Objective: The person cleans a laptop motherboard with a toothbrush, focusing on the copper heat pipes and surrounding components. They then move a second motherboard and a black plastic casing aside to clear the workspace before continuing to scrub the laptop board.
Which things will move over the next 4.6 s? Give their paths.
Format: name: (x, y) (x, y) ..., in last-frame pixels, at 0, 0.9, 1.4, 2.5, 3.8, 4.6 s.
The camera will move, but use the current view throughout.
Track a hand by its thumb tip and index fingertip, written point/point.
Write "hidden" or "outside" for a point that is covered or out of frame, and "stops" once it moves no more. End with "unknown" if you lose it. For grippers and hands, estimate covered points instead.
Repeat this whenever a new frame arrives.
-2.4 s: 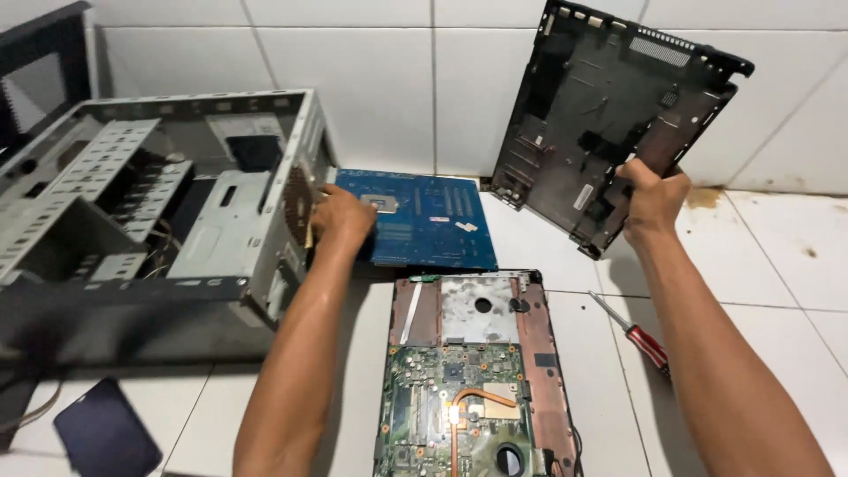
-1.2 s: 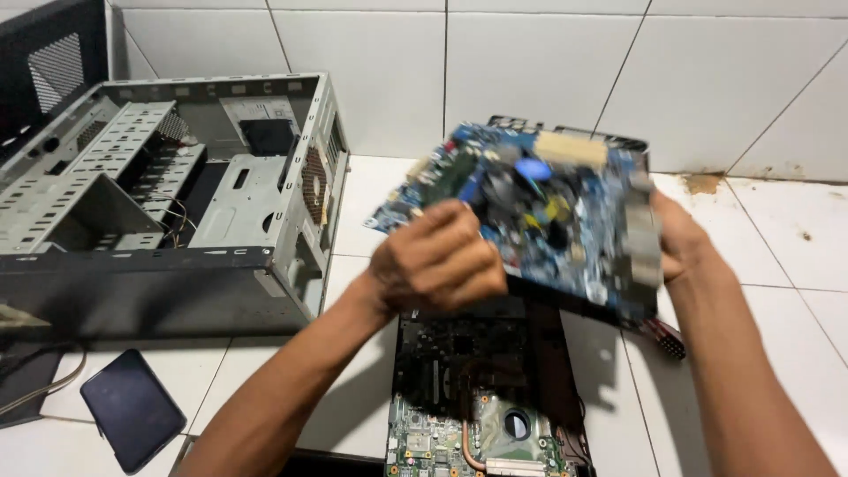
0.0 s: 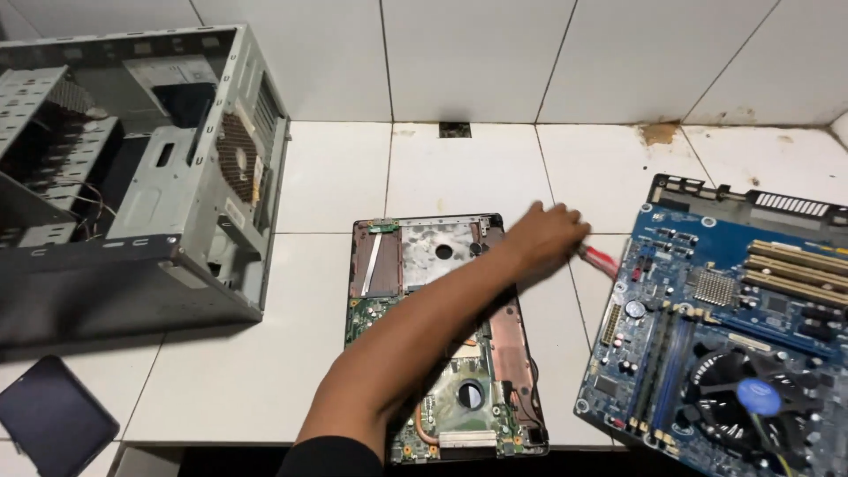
black plastic laptop cover: (755, 203) (582, 194) (561, 193) stops
blue desktop motherboard: (729, 338) (641, 306) (602, 299) stops
red-handled screwdriver: (594, 257) (421, 172) stops
white and purple toothbrush: hidden (669, 214) (610, 215) (431, 375) (417, 386) (456, 359)
open laptop base with green motherboard: (450, 342) (450, 342) (435, 329) (440, 305) (440, 313) (423, 315)
left hand: (583, 246)/(578, 249) (356, 364)/(319, 317) (408, 457)/(372, 346) (388, 223)/(393, 222) (370, 217)/(378, 214) (385, 376)/(378, 318)
right hand: (819, 319)/(806, 281) (662, 235)/(691, 260) (625, 244)/(620, 240) (451, 464)/(440, 404) (406, 476)/(420, 403) (462, 415)/(457, 368)

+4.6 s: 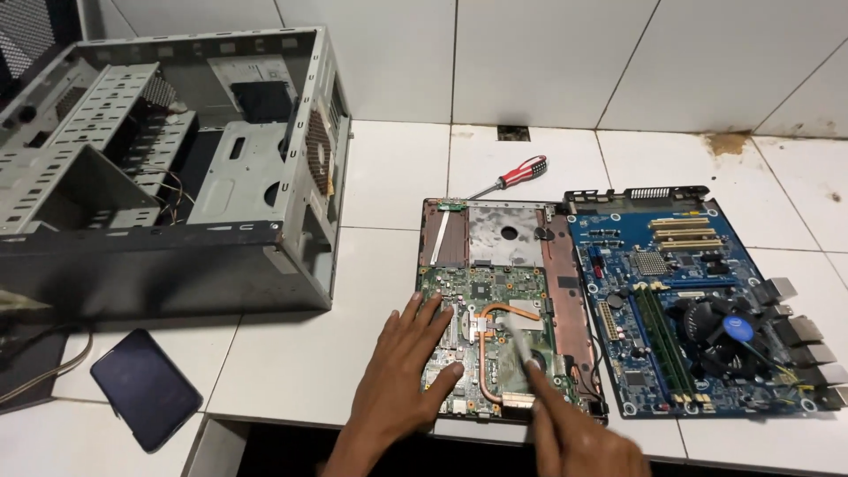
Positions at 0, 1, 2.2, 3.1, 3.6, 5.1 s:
black plastic laptop cover: (636, 199) (645, 190) (626, 162) stops
blue desktop motherboard: (682, 307) (694, 293) (696, 252) stops
white and purple toothbrush: (526, 352) (617, 381) (621, 322) (518, 385) (506, 355) (517, 373)
open laptop base with green motherboard: (504, 307) (510, 311) (510, 301) (489, 288) (486, 289) (492, 300)
left hand: (460, 364)/(452, 309) (458, 366)/(454, 315) (402, 249)/(382, 237) (451, 367)/(405, 307) (487, 350)/(464, 293) (485, 369)/(475, 315)
right hand: (533, 407)/(527, 361) (633, 401)/(653, 363) (625, 341)/(619, 304) (534, 433)/(523, 386) (513, 411)/(510, 364) (536, 428)/(528, 378)

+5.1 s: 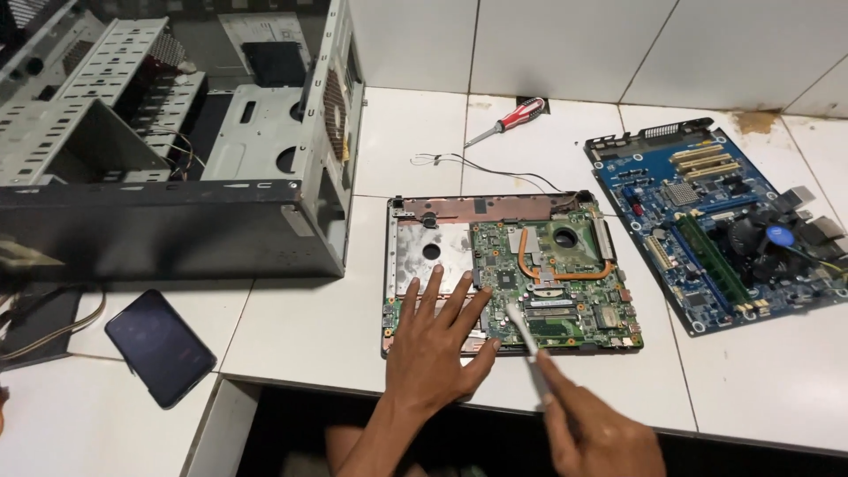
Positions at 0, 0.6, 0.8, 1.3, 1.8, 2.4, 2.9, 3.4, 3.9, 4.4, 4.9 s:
white and purple toothbrush: (530, 346) (588, 348) (582, 345) (594, 357) (648, 373) (551, 355) (521, 356) (463, 357) (410, 329) (398, 350) (413, 337)
left hand: (498, 341)/(490, 287) (498, 340)/(491, 288) (498, 341)/(491, 289) (498, 338)/(491, 287) (508, 351)/(491, 287) (448, 301)/(441, 271) (394, 314)/(393, 283) (378, 316)/(390, 287) (374, 327)/(385, 288) (374, 328)/(372, 274) (375, 327)/(386, 287)
right hand: (548, 400)/(542, 351) (599, 401)/(598, 357) (596, 391)/(598, 349) (612, 414)/(605, 365) (709, 435)/(672, 372) (587, 392)/(574, 351) (553, 392)/(544, 353) (506, 395)/(476, 350) (418, 386)/(417, 342) (407, 413)/(406, 362) (417, 395)/(419, 345)

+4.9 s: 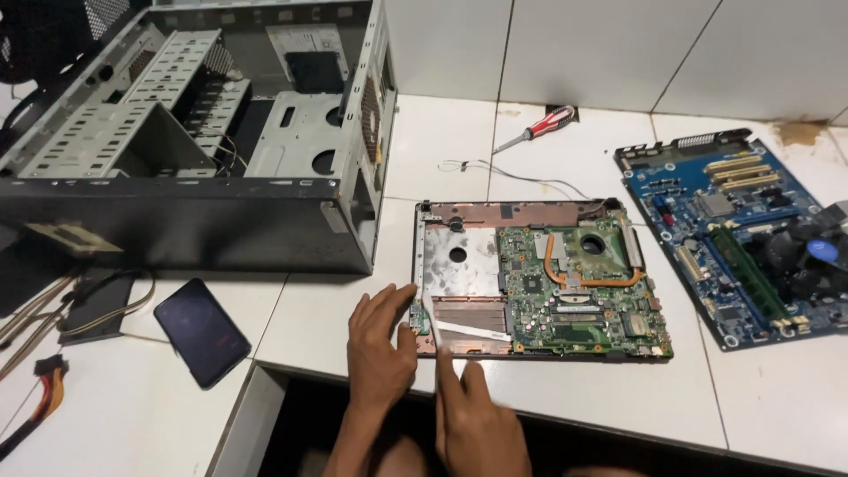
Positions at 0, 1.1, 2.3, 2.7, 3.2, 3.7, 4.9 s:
white and purple toothbrush: (436, 338) (528, 339) (528, 359) (526, 353) (591, 353) (572, 358) (548, 320)
left hand: (400, 326)/(412, 288) (451, 335)/(447, 323) (469, 327)/(472, 321) (461, 312)/(459, 298) (453, 307)/(456, 294) (488, 316)/(480, 277) (497, 333)/(501, 300)
right hand: (438, 395)/(442, 345) (529, 393)/(534, 350) (534, 408)/(536, 365) (536, 401)/(533, 362) (614, 404)/(607, 363) (583, 407)/(583, 364) (546, 376)/(549, 332)

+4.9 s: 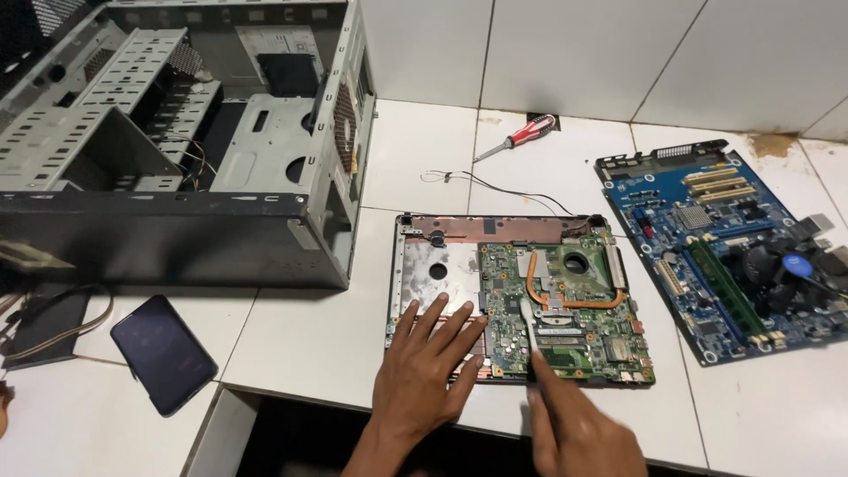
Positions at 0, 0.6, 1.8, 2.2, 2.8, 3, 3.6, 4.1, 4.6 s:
white and purple toothbrush: (533, 339) (515, 360) (544, 370) (537, 361) (568, 391) (584, 382) (591, 370) (630, 358) (609, 380)
right hand: (531, 398)/(534, 352) (515, 408)/(512, 364) (552, 426)/(540, 383) (547, 418)/(542, 372) (568, 449)/(577, 427) (588, 446)/(584, 403) (586, 419)/(582, 382) (647, 418)/(633, 368) (621, 437)/(608, 393)

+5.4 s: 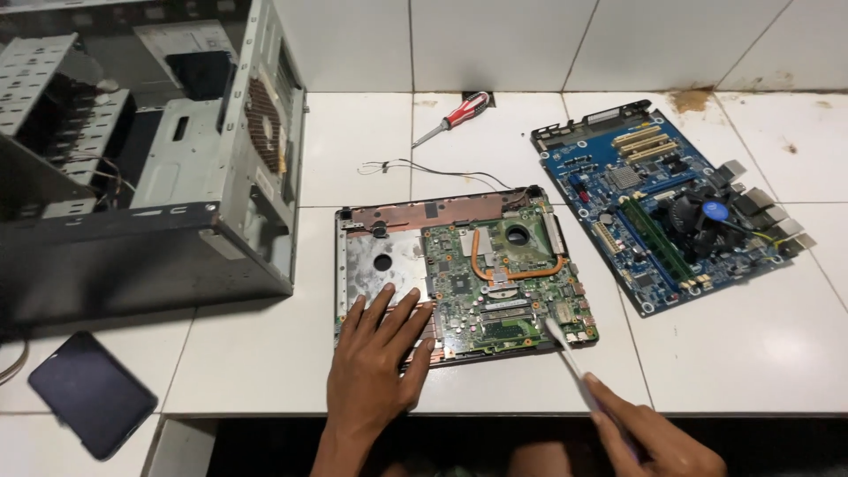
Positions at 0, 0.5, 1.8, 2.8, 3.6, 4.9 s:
white and purple toothbrush: (574, 363) (581, 344) (607, 313) (613, 348) (601, 362) (497, 362)
left hand: (431, 340)/(432, 306) (431, 340)/(431, 305) (430, 340)/(430, 305) (431, 339)/(431, 304) (431, 339)/(430, 303) (345, 325)/(349, 294)
right hand: (602, 408)/(591, 375) (597, 383)/(589, 357) (644, 350)/(624, 318) (658, 391)/(639, 353) (647, 381)/(631, 356) (509, 412)/(509, 362)

